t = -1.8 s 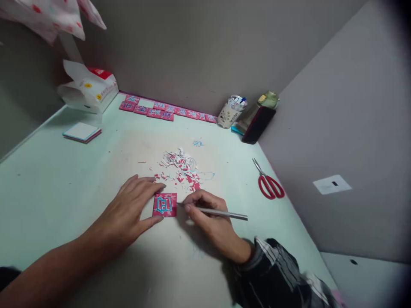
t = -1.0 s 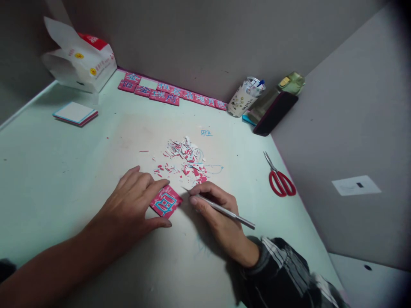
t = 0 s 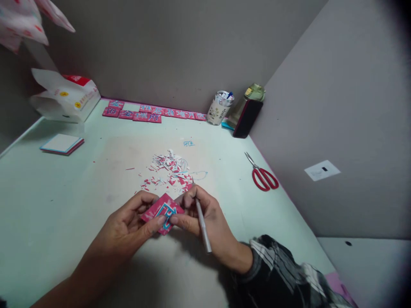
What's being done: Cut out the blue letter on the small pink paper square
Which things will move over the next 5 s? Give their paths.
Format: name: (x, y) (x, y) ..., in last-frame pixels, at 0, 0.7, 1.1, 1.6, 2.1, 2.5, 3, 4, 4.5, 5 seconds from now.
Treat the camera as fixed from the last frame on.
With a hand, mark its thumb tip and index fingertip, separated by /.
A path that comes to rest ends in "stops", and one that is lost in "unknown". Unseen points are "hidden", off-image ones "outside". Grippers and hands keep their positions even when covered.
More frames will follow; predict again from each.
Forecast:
small pink paper square with blue letter: (163, 214) (165, 219) (168, 217) (168, 215) (169, 212) (167, 214) (166, 219) (168, 215) (169, 206) (173, 198)
silver craft knife: (201, 218) (202, 218) (202, 221) (202, 219) (196, 224) (196, 225) (198, 215) (205, 205) (208, 203) (207, 216)
left hand: (166, 212)/(161, 209) (155, 210)/(152, 196) (164, 211)/(150, 192) (162, 210)/(150, 193) (164, 213)/(158, 194) (162, 215)/(157, 191) (159, 215)/(158, 189) (146, 209)/(143, 188) (141, 201)/(134, 181) (142, 196)/(136, 181)
right hand: (165, 226)/(188, 208) (164, 229)/(185, 209) (164, 229)/(185, 210) (164, 225)/(186, 209) (165, 222)/(186, 216) (160, 228)/(184, 216) (162, 228)/(184, 209) (176, 220)/(192, 203) (176, 210)/(193, 198) (180, 208)/(194, 207)

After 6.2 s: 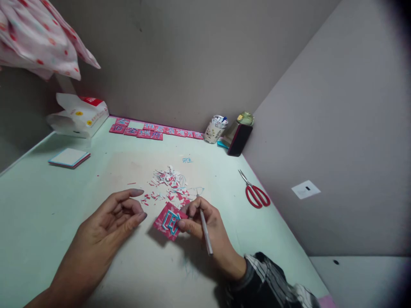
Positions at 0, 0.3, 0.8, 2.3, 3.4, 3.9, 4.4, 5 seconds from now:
small pink paper square with blue letter: (170, 222) (171, 222) (169, 222) (165, 232) (161, 243) stops
silver craft knife: (204, 225) (205, 221) (206, 223) (205, 226) (206, 245) (204, 249) stops
left hand: (144, 208)/(139, 195) (147, 210)/(140, 194) (161, 221)/(155, 201) (157, 223)/(156, 204) (158, 248)/(164, 216) (160, 247)/(165, 215) (161, 244)/(164, 216) (158, 252)/(165, 217)
right hand: (174, 226)/(193, 218) (178, 222)/(193, 216) (180, 222)/(191, 216) (186, 212)/(183, 215) (180, 236)/(186, 242) stops

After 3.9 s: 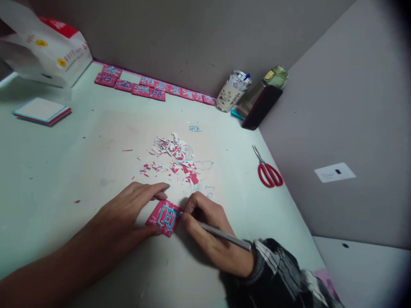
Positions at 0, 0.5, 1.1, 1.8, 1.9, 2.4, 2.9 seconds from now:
small pink paper square with blue letter: (164, 218) (165, 218) (165, 219) (167, 216) (169, 216) (170, 212) (170, 218)
silver craft knife: (215, 231) (215, 233) (211, 229) (222, 213) (214, 214) (215, 210) (211, 218)
left hand: (162, 220)/(167, 189) (162, 219)/(166, 190) (160, 223)/(167, 190) (163, 221)/(167, 182) (164, 219)/(167, 182) (164, 213)/(166, 181) (168, 212)/(164, 182)
right hand: (184, 214)/(194, 224) (183, 216)/(193, 225) (182, 216)/(192, 223) (189, 201)/(189, 196) (184, 207)/(188, 197) (180, 212)/(191, 196) (175, 226)/(184, 204)

